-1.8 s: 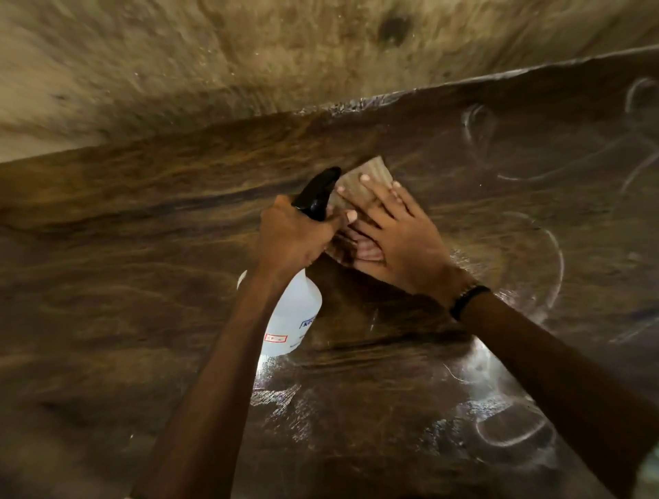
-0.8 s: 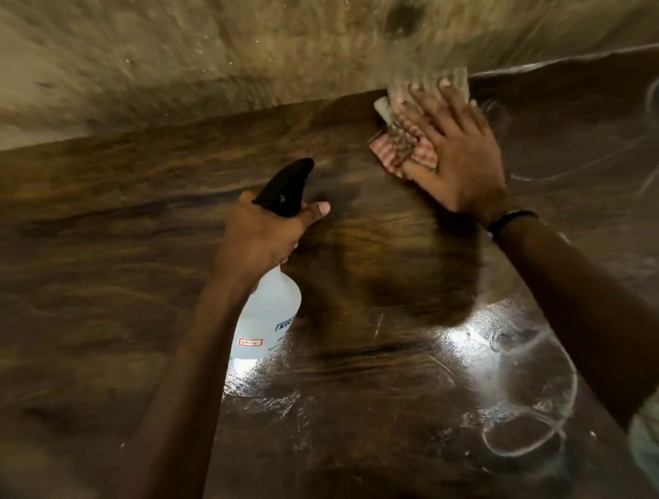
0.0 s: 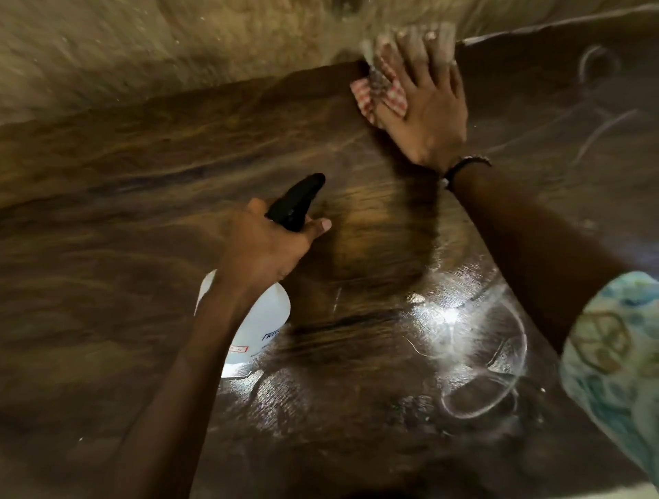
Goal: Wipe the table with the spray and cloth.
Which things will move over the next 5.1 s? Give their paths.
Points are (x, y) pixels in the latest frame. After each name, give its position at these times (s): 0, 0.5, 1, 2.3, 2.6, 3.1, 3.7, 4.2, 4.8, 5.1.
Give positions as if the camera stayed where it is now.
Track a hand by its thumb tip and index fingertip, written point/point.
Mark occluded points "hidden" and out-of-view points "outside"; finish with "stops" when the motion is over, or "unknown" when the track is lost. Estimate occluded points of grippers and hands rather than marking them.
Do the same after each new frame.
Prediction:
white spray bottle with black nozzle: (262, 292) (310, 346) (314, 359) (325, 452) (345, 484) outside outside outside outside outside
folded beige and red checked cloth: (404, 75) (444, 123) (378, 178) (448, 202) (451, 202) (450, 210) (393, 324) (324, 352) (419, 287) (430, 300)
left hand: (328, 215)/(301, 225) (405, 293)/(377, 292) (390, 284)/(372, 289) (419, 397)/(389, 398) (423, 415)/(399, 415) (370, 396)/(347, 434) (359, 439)/(338, 444) (367, 459)/(345, 489) outside outside
right hand: (372, 105)/(387, 48) (425, 163)/(427, 105) (367, 226)/(357, 174) (430, 241)/(430, 179) (431, 243)/(429, 182) (425, 249)/(425, 186) (393, 371)/(374, 316) (331, 404)/(305, 353) (413, 331)/(392, 268) (430, 344)/(403, 280)

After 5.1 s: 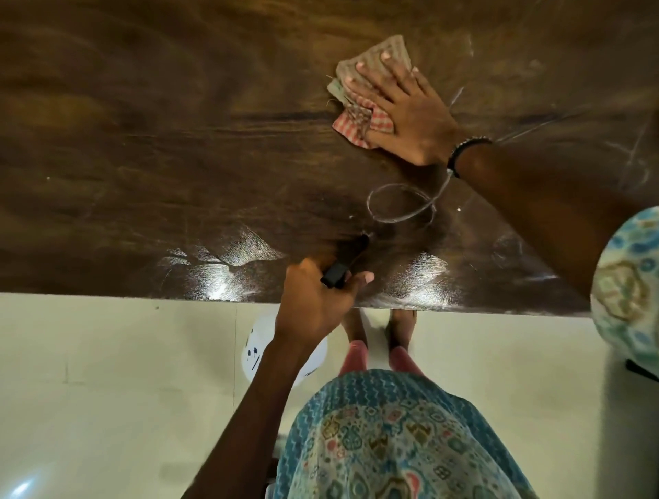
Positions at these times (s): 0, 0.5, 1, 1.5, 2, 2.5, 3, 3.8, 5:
white spray bottle with black nozzle: (295, 325) (280, 346) (266, 358) (245, 377) (269, 369) (338, 352) (426, 337) (524, 340) (529, 297)
folded beige and red checked cloth: (372, 92) (313, 176) (408, 169) (276, 268) (301, 251) (387, 231) (469, 237) outside (652, 238)
left hand: (369, 271)/(347, 280) (335, 282)/(325, 290) (319, 292)/(308, 297) (293, 309)/(277, 323) (324, 303)/(308, 312) (402, 302)/(392, 304) (494, 290)/(481, 293) (613, 301)/(586, 296) (610, 248)/(578, 250)
right hand: (363, 131)/(354, 80) (303, 226)/(296, 180) (387, 204)/(388, 156) (278, 307)/(258, 279) (300, 289)/(284, 257) (370, 270)/(368, 227) (445, 274)/(449, 228) (641, 313)/(657, 270) (622, 266)/(630, 222)

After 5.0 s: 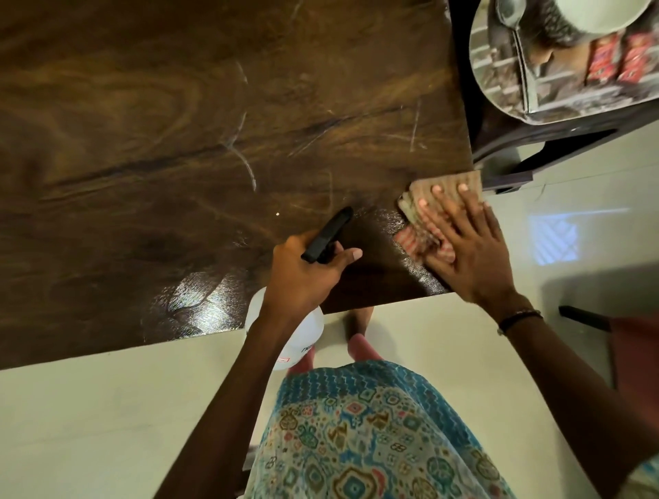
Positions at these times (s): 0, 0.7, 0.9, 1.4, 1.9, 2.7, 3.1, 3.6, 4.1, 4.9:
white spray bottle with black nozzle: (295, 305) (289, 273) (279, 262) (240, 275) (207, 260) (189, 225) (181, 212) (181, 199) (177, 176) (305, 139)
folded beige and red checked cloth: (440, 215) (429, 211) (430, 209) (401, 197) (279, 198) (318, 177) (337, 119) (265, 148) (240, 88) (424, 111)
left hand: (357, 245)/(344, 249) (351, 213)/(338, 220) (339, 201)/(313, 208) (287, 203)/(264, 216) (252, 188)/(232, 201) (237, 154)/(219, 169) (236, 144)/(209, 153) (225, 124)/(212, 140) (240, 112)/(211, 114) (376, 72)/(356, 78)
right hand: (418, 247)/(425, 202) (406, 246)/(413, 202) (407, 243)/(415, 199) (376, 229)/(386, 183) (274, 241)/(261, 201) (311, 219)/(301, 171) (319, 157)/(321, 107) (265, 190)/(253, 149) (233, 133)/(230, 98) (399, 138)/(421, 93)

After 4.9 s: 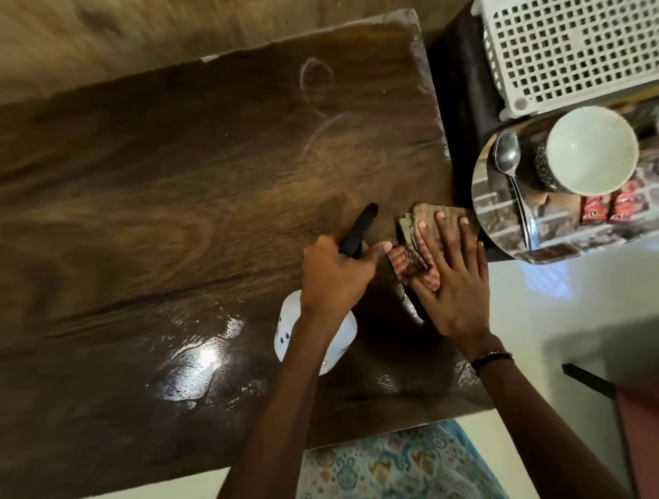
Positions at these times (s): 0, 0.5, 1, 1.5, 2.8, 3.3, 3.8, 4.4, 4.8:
white spray bottle with black nozzle: (324, 306) (310, 288) (311, 262) (290, 243) (201, 259) (166, 252) (125, 237) (167, 208) (282, 165)
folded beige and red checked cloth: (431, 245) (346, 193) (375, 151) (403, 178) (292, 125) (212, 117) (213, 74) (291, 94) (400, 129)
left hand: (390, 238)/(372, 249) (362, 213)/(336, 222) (363, 190)/(344, 197) (330, 159)/(290, 173) (237, 172)/(207, 185) (195, 162)/(162, 177) (163, 152)/(122, 162) (206, 119)/(175, 132) (353, 87)/(327, 91)
right hand: (409, 271)/(427, 225) (330, 230)/(327, 187) (344, 181)/(357, 135) (376, 208)/(388, 158) (287, 163)/(280, 120) (203, 159)/(199, 115) (198, 104)/(200, 60) (288, 131)/(279, 85) (376, 159)/(394, 115)

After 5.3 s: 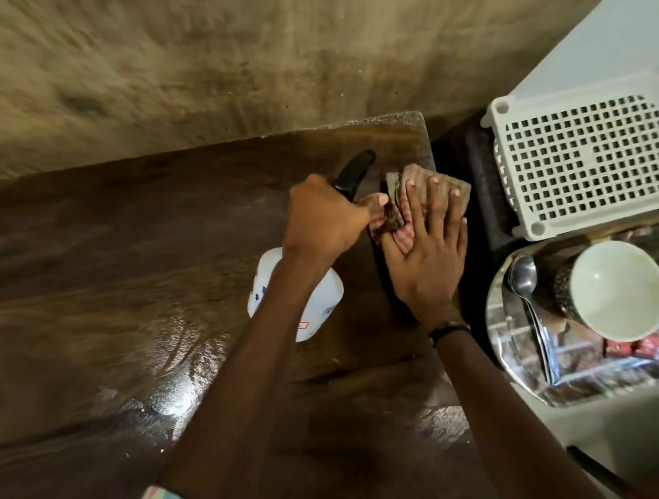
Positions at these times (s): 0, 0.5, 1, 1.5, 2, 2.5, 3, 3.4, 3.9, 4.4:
white spray bottle with black nozzle: (309, 265) (245, 282) (251, 296) (245, 372) outside outside outside outside (185, 441) (95, 419)
folded beige and red checked cloth: (420, 207) (273, 139) (381, 133) (410, 218) (433, 352) outside outside (382, 497) (341, 258) (151, 212)
left hand: (389, 187)/(357, 186) (308, 195)/(258, 186) (311, 212)/(269, 210) (318, 286)/(281, 289) (343, 433)/(317, 438) outside outside (302, 473)/(282, 480) (256, 357)/(239, 357) (145, 342)/(128, 330)
right hand: (383, 228)/(413, 185) (263, 170)/(254, 121) (363, 162)/(373, 111) (382, 245)/(405, 199) (405, 380)/(425, 328) outside/(460, 490) outside outside/(372, 466) (303, 283)/(332, 236) (123, 256)/(131, 203)

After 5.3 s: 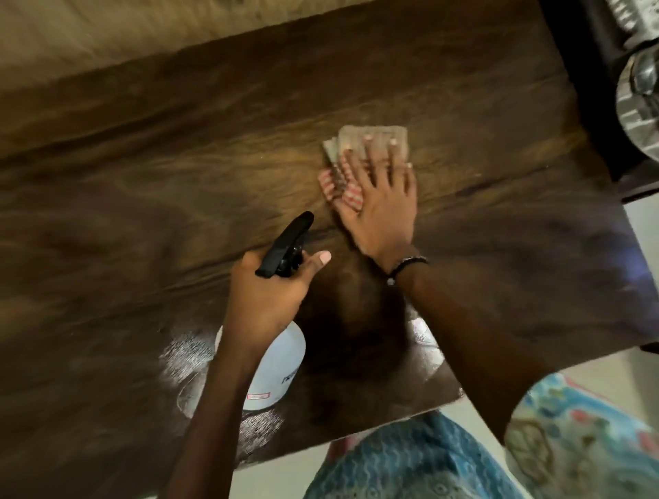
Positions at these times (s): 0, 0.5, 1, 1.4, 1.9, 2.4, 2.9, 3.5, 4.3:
white spray bottle with black nozzle: (268, 327) (257, 406) (271, 452) (275, 496) outside (37, 341) outside outside outside
folded beige and red checked cloth: (364, 168) (455, 212) (347, 320) (483, 336) (286, 363) (187, 158) outside (147, 237) (217, 387)
left hand: (327, 251)/(312, 264) (330, 330)/(314, 339) (338, 369)/(318, 378) (342, 396)/(329, 411) (239, 394)/(220, 401) (85, 244)/(54, 258) outside outside outside
right hand: (333, 194)/(352, 151) (431, 245)/(446, 197) (326, 363)/(331, 312) (457, 361)/(474, 313) (260, 402)/(269, 346) (155, 189)/(179, 144) outside (113, 268)/(146, 222) (190, 417)/(214, 365)

